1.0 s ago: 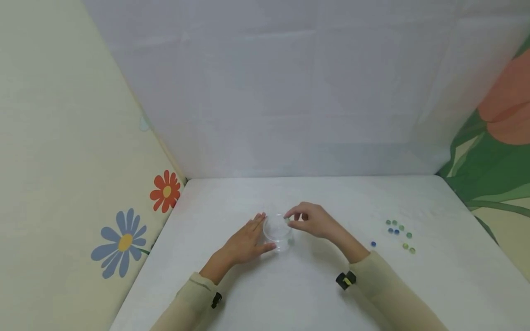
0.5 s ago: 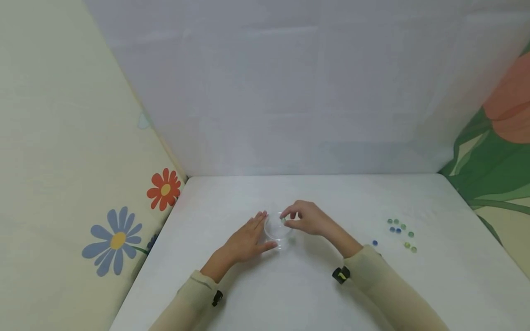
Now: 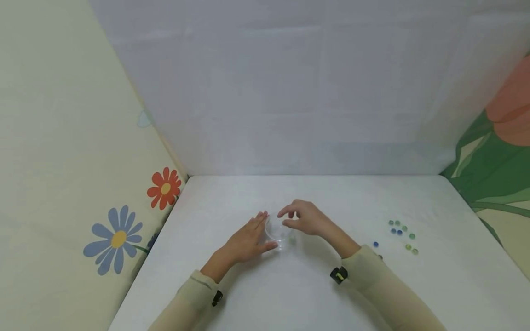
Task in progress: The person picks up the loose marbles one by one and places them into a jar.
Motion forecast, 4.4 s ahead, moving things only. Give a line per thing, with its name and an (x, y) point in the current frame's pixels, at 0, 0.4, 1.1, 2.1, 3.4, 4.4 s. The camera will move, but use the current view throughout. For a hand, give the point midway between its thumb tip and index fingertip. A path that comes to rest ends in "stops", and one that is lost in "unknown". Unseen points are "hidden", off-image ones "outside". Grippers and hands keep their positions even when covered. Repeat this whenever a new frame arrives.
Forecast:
right hand: (272, 220) (274, 218) (286, 215) (319, 214) (364, 219) (389, 229)

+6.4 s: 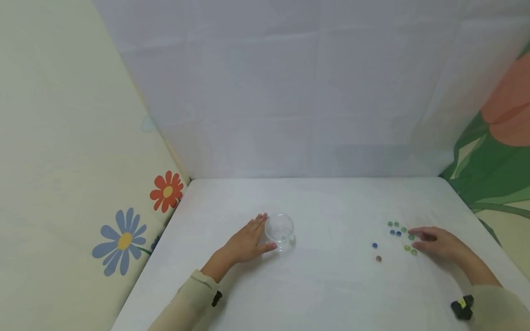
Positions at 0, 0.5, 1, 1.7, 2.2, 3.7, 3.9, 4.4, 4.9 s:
green glass marble: (412, 237) (412, 237) (411, 237) (404, 233) (397, 230) (362, 230) (357, 229) (342, 223) (333, 222)
right hand: (402, 237) (403, 237) (403, 236) (396, 232) (387, 232) (352, 230) (348, 229) (333, 224) (324, 222)

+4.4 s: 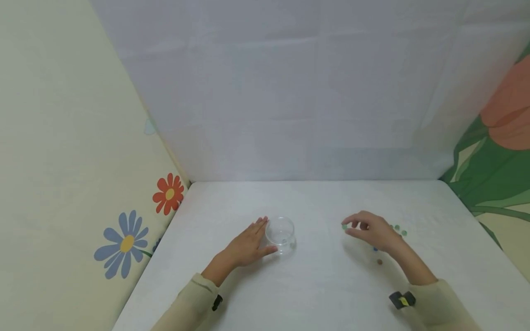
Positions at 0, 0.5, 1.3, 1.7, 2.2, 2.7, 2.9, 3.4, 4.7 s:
green glass marble: (344, 226) (335, 225) (313, 223) (296, 224) (288, 224) (282, 228) (279, 230) (274, 234) (274, 234)
right hand: (336, 227) (326, 225) (304, 225) (288, 225) (279, 225) (277, 226) (277, 225) (280, 222) (308, 222)

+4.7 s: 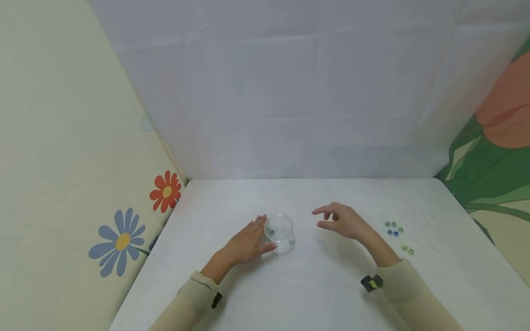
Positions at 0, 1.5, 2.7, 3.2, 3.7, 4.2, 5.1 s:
right hand: (306, 219) (348, 227) (377, 230) (389, 231) (397, 237) (399, 241) (399, 247)

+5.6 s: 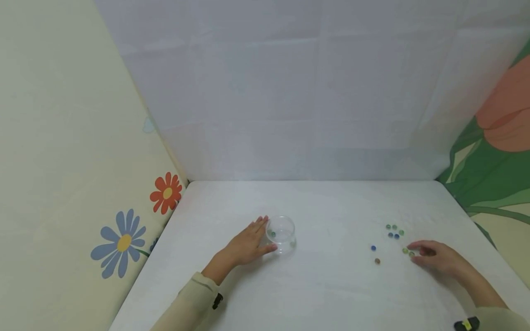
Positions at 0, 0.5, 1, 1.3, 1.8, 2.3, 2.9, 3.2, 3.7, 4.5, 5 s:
yellow-green glass marble: (412, 254) (411, 254) (411, 253) (412, 252) (406, 248) (399, 247) (391, 245) (385, 245) (379, 243) (370, 238) (360, 236)
right hand: (400, 253) (400, 254) (401, 253) (401, 252) (397, 248) (389, 246) (380, 245) (375, 245) (369, 243) (360, 239) (350, 236)

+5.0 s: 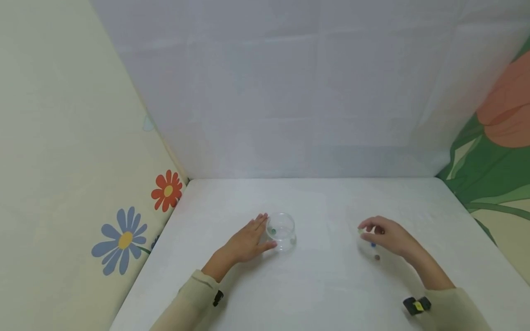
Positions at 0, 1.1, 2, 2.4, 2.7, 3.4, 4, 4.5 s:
yellow-green glass marble: (361, 232) (333, 227) (311, 225) (304, 224) (298, 222) (289, 221) (287, 235) (285, 248)
right hand: (350, 232) (323, 228) (302, 226) (295, 225) (289, 223) (280, 222) (279, 222) (293, 220)

